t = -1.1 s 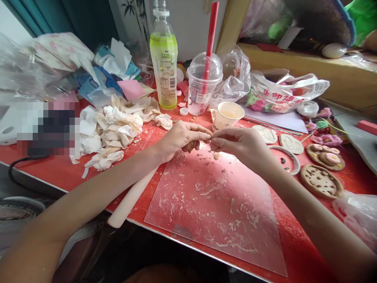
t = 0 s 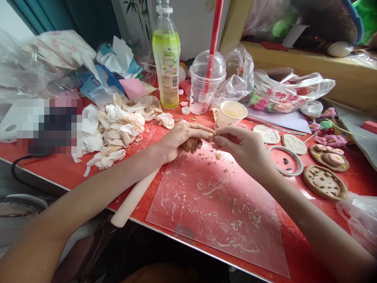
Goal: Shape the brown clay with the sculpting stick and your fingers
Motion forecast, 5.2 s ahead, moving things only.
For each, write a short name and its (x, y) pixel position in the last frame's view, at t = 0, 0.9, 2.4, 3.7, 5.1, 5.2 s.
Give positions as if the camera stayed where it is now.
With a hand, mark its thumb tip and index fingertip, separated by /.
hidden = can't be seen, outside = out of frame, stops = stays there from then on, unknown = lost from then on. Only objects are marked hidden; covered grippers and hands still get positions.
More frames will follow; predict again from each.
brown clay lump: (190, 144) (190, 144) (199, 130) (192, 135) (203, 136) (202, 138)
left hand: (212, 138)/(214, 135) (212, 137)/(213, 136) (206, 136)/(212, 126) (195, 135)/(203, 131) (210, 121)/(210, 130) (211, 118)/(212, 133)
right hand: (215, 139)/(211, 139) (215, 137)/(210, 139) (222, 144)/(226, 146) (210, 144)/(212, 150) (216, 127)/(214, 132) (211, 132)/(206, 138)

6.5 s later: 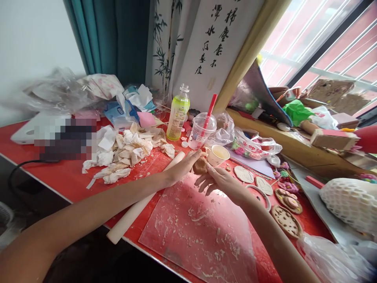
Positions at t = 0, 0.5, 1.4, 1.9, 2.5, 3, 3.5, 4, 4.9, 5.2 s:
brown clay lump: (200, 166) (206, 170) (203, 169) (203, 169) (207, 164) (204, 165) (201, 166) (206, 167) (212, 144) (221, 144)
left hand: (203, 151)/(208, 160) (211, 185)/(211, 162) (212, 179)/(209, 163) (209, 175)/(207, 166) (208, 173)/(209, 157) (209, 172)/(207, 159) (201, 163)/(205, 163) (204, 157)/(205, 162) (218, 141)/(217, 140) (228, 140)/(222, 141)
right hand: (204, 163)/(197, 178) (211, 160)/(208, 181) (207, 165)/(201, 172) (209, 164)/(197, 171) (207, 169)/(201, 162) (210, 161)/(202, 173) (204, 164)/(198, 171) (210, 161)/(205, 171) (218, 163)/(212, 173) (218, 164)/(212, 174)

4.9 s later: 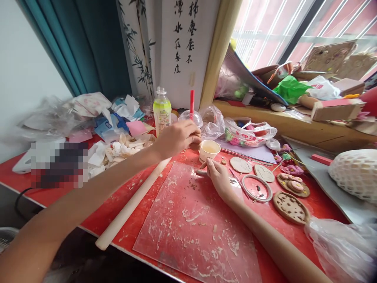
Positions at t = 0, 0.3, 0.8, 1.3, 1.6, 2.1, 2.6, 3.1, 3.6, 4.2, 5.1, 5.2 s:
brown clay lump: (195, 142) (209, 140) (209, 146) (210, 148) (209, 149) (209, 148) (209, 148) (208, 149) (209, 148) (209, 148) (208, 145) (209, 145)
left hand: (199, 138)/(199, 137) (214, 135)/(210, 137) (213, 142)/(208, 141) (212, 146)/(207, 144) (212, 148)/(207, 145) (210, 148)/(204, 148) (207, 147)/(203, 149) (205, 148)/(201, 147) (206, 150)/(208, 153) (208, 150)/(210, 155) (209, 144)/(210, 144) (210, 142)/(211, 143)

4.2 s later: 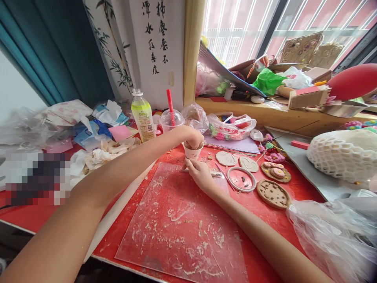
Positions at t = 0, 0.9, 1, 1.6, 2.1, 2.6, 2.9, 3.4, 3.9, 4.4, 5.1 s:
brown clay lump: (193, 145) (191, 143) (191, 142) (193, 135) (181, 136) (178, 187) (179, 186) (184, 190) (182, 184) (191, 190) (189, 186)
left hand: (191, 148)/(195, 152) (191, 141)/(194, 141) (191, 139)/(194, 140) (193, 133)/(195, 134) (177, 130)/(183, 129) (179, 183)/(179, 190) (179, 184)/(182, 188) (188, 190)/(185, 188) (176, 180)/(178, 186) (190, 190)/(191, 189) (186, 184)/(190, 188)
right hand: (187, 160)/(187, 172) (186, 160)/(188, 172) (186, 160)/(188, 172) (187, 160)/(187, 172) (201, 153)/(197, 165) (197, 154)/(195, 165) stops

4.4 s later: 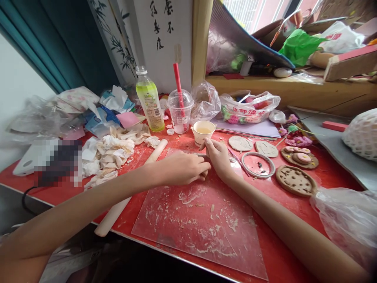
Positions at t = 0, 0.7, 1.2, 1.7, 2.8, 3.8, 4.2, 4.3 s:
brown clay lump: (201, 175) (200, 171) (199, 175) (198, 174) (198, 168) (196, 167) (199, 174) (193, 168)
left hand: (201, 175)/(202, 174) (196, 169)/(201, 173) (193, 172)/(200, 178) (191, 170)/(201, 174) (193, 166)/(198, 170) (192, 166)/(195, 169) (194, 172)/(197, 175) (188, 166)/(193, 170)

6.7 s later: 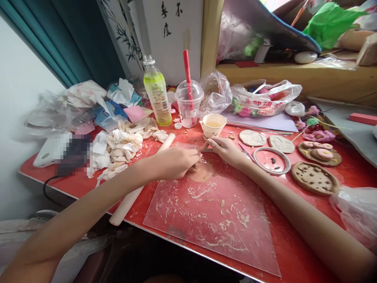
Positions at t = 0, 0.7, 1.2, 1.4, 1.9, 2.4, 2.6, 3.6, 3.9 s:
brown clay lump: (192, 167) (205, 179) (207, 175) (200, 166) (198, 165) (195, 165) (204, 179) (196, 181) (205, 172)
left hand: (188, 165)/(193, 169) (206, 175)/(207, 177) (208, 174)/(207, 175) (194, 163)/(199, 168) (195, 161)/(201, 166) (192, 162)/(199, 167) (196, 174)/(202, 181) (192, 173)/(200, 179) (201, 169)/(204, 173)

